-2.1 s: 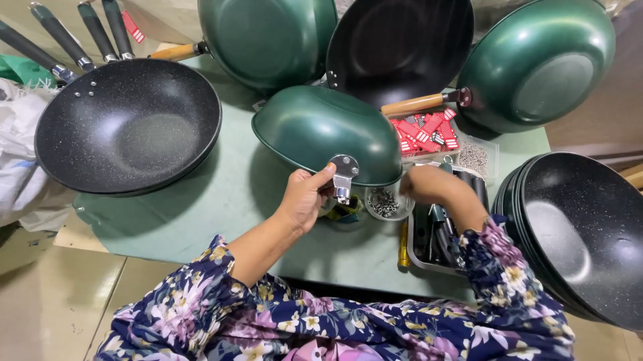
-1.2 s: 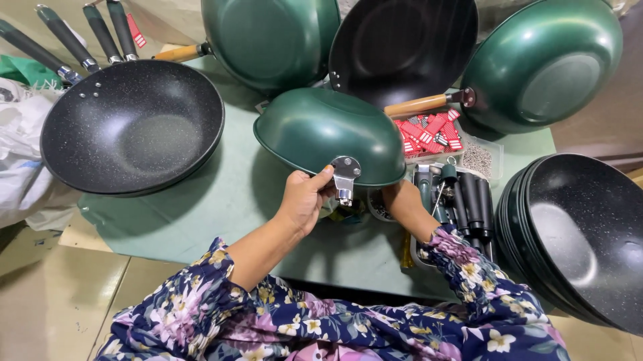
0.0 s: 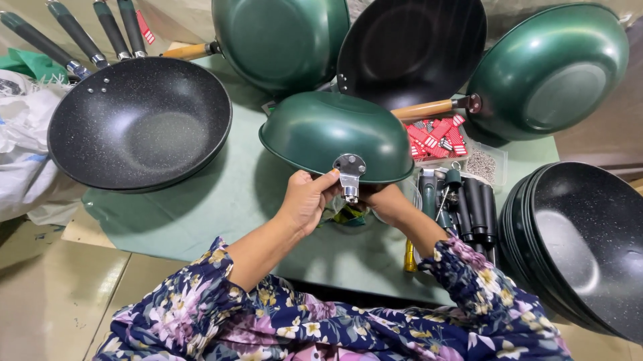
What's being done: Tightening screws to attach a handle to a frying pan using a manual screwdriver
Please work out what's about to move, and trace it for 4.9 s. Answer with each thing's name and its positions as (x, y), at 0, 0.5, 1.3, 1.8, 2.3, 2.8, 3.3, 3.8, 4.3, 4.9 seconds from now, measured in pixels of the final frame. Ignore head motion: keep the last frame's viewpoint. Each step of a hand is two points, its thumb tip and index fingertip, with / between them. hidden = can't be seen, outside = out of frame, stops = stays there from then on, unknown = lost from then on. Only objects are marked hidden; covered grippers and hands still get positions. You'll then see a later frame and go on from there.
chrome handle bracket: (350, 175) (348, 176) (346, 177) (346, 178) (347, 176) (350, 177) (348, 179) (349, 177) (349, 180) (348, 191)
right hand: (390, 189)/(392, 194) (395, 203)/(397, 208) (378, 206)/(380, 210) (374, 212)/(376, 215) (352, 178)/(355, 182) (374, 196)/(372, 195) (383, 193)/(386, 195) (391, 224)/(395, 223) (361, 165)/(356, 163) (345, 169)/(347, 173)

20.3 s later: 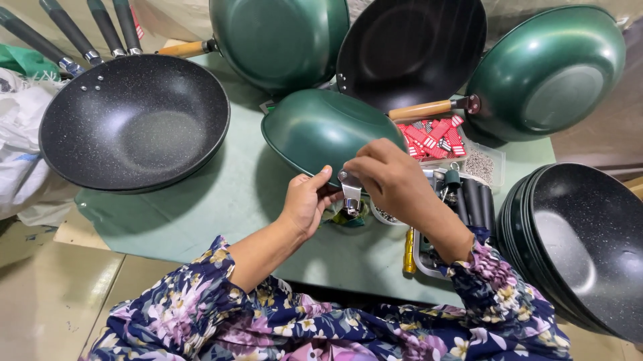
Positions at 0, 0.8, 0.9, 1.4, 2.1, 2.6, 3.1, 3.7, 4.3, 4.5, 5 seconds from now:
green wok with black interior: (333, 133) (334, 133) (334, 134) (333, 133) (334, 135) (333, 134) (334, 134) (335, 133) (343, 125) (348, 117) (347, 116)
chrome handle bracket: (351, 189) (349, 193) (352, 192) (351, 188) (352, 189) (352, 187) (352, 188) (353, 185) (370, 163) (386, 158) (399, 166)
left hand: (329, 166)/(324, 181) (329, 166)/(325, 182) (329, 167)/(325, 181) (330, 168)/(325, 180) (331, 169)/(330, 181) (330, 167)/(326, 179) (331, 168)/(327, 180) (330, 166)/(327, 178) (348, 145)/(346, 155) (367, 138)/(367, 145) (433, 118)/(424, 134)
right hand: (357, 167)/(350, 170) (342, 173)/(344, 175) (346, 168)/(346, 168) (356, 172)/(357, 171) (362, 168)/(370, 170) (369, 187)/(371, 180) (367, 179)/(368, 169) (360, 167)/(363, 166) (400, 165)/(398, 123) (408, 160)/(413, 122) (392, 189)/(404, 167)

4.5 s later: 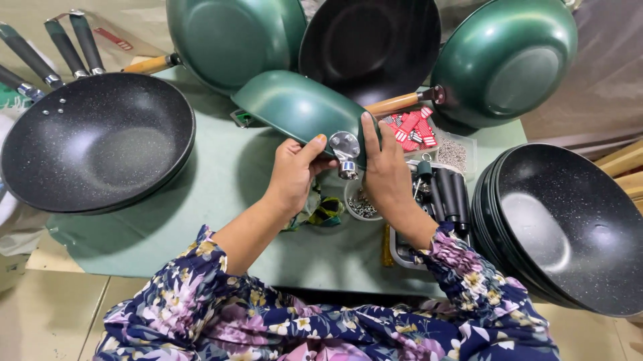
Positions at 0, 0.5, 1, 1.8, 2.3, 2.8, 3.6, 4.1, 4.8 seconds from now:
green wok with black interior: (303, 116) (302, 115) (287, 166) (286, 166) (286, 168) (289, 166) (295, 165) stops
chrome handle bracket: (345, 153) (361, 160) (374, 166) (379, 164) (382, 165) (380, 164) (382, 174) stops
green handle end cap with metal rod: (423, 172) (423, 172) (423, 172) (423, 172) (423, 172) (425, 171) (439, 148) (342, 163) (330, 178)
round clear cup of screws: (363, 202) (363, 202) (363, 202) (370, 199) (365, 219) (368, 224) stops
left hand: (325, 135)/(327, 143) (385, 110)/(378, 126) (375, 142)/(358, 150) (370, 142)/(358, 147) (366, 147)/(359, 154) (368, 169)/(355, 169) (357, 187)/(351, 175) (344, 173)/(346, 148) (337, 193)/(336, 165)
right hand: (372, 153)/(368, 115) (361, 184)/(372, 161) (332, 204)/(338, 189) (369, 221)/(369, 225) (365, 244)/(366, 246) (413, 191)/(417, 189) (462, 164)/(453, 158) (386, 160)/(373, 158) (369, 161)/(368, 160)

